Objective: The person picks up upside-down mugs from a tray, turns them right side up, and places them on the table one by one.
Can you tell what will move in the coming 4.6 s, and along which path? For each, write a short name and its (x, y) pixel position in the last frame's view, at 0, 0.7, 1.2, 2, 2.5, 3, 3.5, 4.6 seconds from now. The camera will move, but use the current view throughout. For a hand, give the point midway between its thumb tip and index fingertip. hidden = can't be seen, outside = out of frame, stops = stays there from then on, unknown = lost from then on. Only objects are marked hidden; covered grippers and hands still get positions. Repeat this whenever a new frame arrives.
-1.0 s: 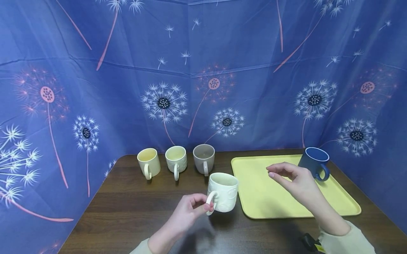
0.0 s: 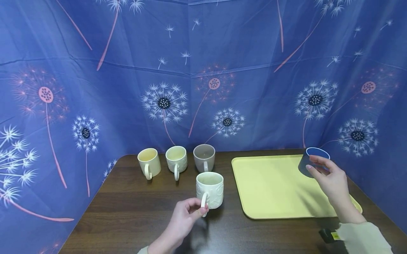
left hand: (211, 211) (211, 209) (212, 211) (218, 222) (220, 228) (219, 231) (218, 230) (210, 225)
right hand: (315, 162) (333, 164) (339, 170) (334, 178) (333, 179) (333, 179) (332, 180) (325, 175)

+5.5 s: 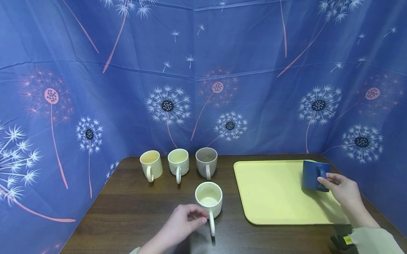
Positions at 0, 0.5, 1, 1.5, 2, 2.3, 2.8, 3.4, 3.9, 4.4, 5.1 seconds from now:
dark blue mug: (315, 176) (311, 181) (306, 186) (300, 186) (294, 186) (289, 186) (278, 186) (261, 195) (252, 205) (247, 216) (244, 223)
left hand: (211, 221) (211, 217) (209, 212) (208, 207) (208, 201) (210, 199) (213, 191) (220, 187) (234, 191) (244, 200) (250, 208)
right hand: (329, 177) (328, 177) (319, 181) (316, 180) (310, 180) (306, 180) (295, 181) (276, 190) (265, 199) (259, 210) (254, 214)

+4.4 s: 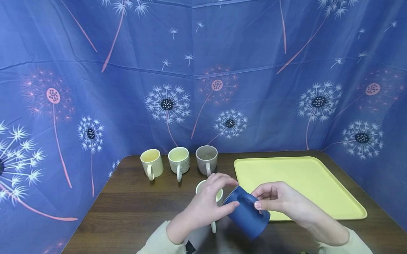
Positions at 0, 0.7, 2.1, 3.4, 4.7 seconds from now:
dark blue mug: (246, 212) (243, 220) (235, 212) (234, 211) (244, 223)
left hand: (243, 196) (248, 205) (235, 197) (228, 197) (234, 207)
right hand: (257, 206) (252, 210) (247, 198) (244, 202) (243, 210)

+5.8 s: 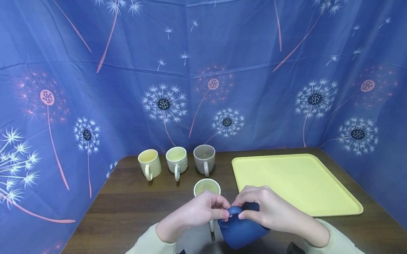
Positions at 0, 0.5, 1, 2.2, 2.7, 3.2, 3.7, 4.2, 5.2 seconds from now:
dark blue mug: (243, 225) (241, 222) (239, 216) (213, 185) (195, 174) (182, 173) (174, 178) (171, 185) (173, 191)
left hand: (235, 218) (235, 217) (230, 214) (199, 192) (184, 184) (171, 184) (166, 190) (165, 196) (170, 205)
right hand: (239, 216) (238, 213) (240, 202) (258, 186) (261, 187) (264, 189) (265, 189) (263, 193) (265, 193)

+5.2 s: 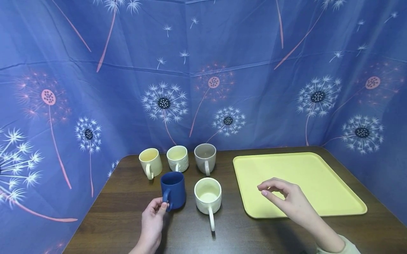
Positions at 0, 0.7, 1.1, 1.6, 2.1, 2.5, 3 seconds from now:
left hand: (170, 204) (172, 214) (170, 214) (167, 201) (190, 195) (207, 198) (214, 207)
right hand: (265, 192) (265, 193) (265, 193) (266, 192) (267, 187) (262, 189) (255, 201)

